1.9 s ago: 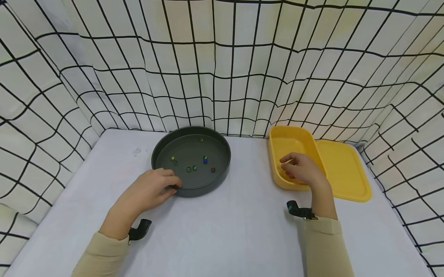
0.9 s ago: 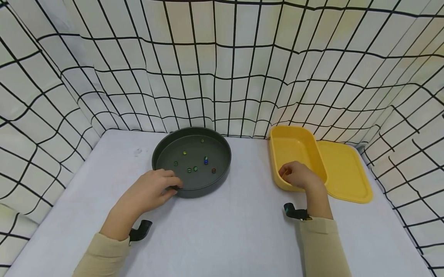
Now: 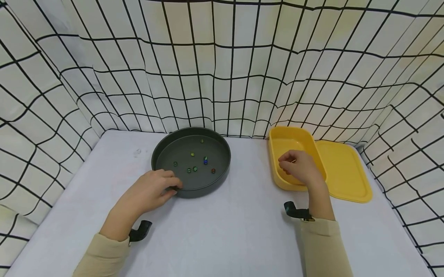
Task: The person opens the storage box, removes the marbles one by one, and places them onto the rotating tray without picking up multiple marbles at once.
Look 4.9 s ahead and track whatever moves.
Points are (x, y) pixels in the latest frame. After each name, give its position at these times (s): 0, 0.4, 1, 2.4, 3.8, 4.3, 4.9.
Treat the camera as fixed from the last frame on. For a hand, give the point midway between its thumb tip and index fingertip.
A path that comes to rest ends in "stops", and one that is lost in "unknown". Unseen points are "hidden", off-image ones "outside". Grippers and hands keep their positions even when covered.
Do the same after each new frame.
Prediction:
green glass marble: hidden (277, 162) (252, 161) (203, 166) hidden hidden hidden
right hand: (270, 163) (267, 157) (243, 157) (195, 165) (188, 177) (195, 169) (234, 162)

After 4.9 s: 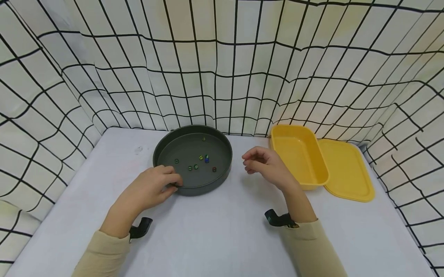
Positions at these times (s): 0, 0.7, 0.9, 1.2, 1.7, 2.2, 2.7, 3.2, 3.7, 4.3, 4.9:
dark glass marble: hidden hidden hidden hidden hidden hidden hidden hidden (278, 161) (262, 160) (244, 161)
right hand: (235, 160) (266, 155) (271, 155) (273, 160) (273, 173) (273, 175) (273, 173) (273, 163) (269, 152) (254, 156) (237, 158)

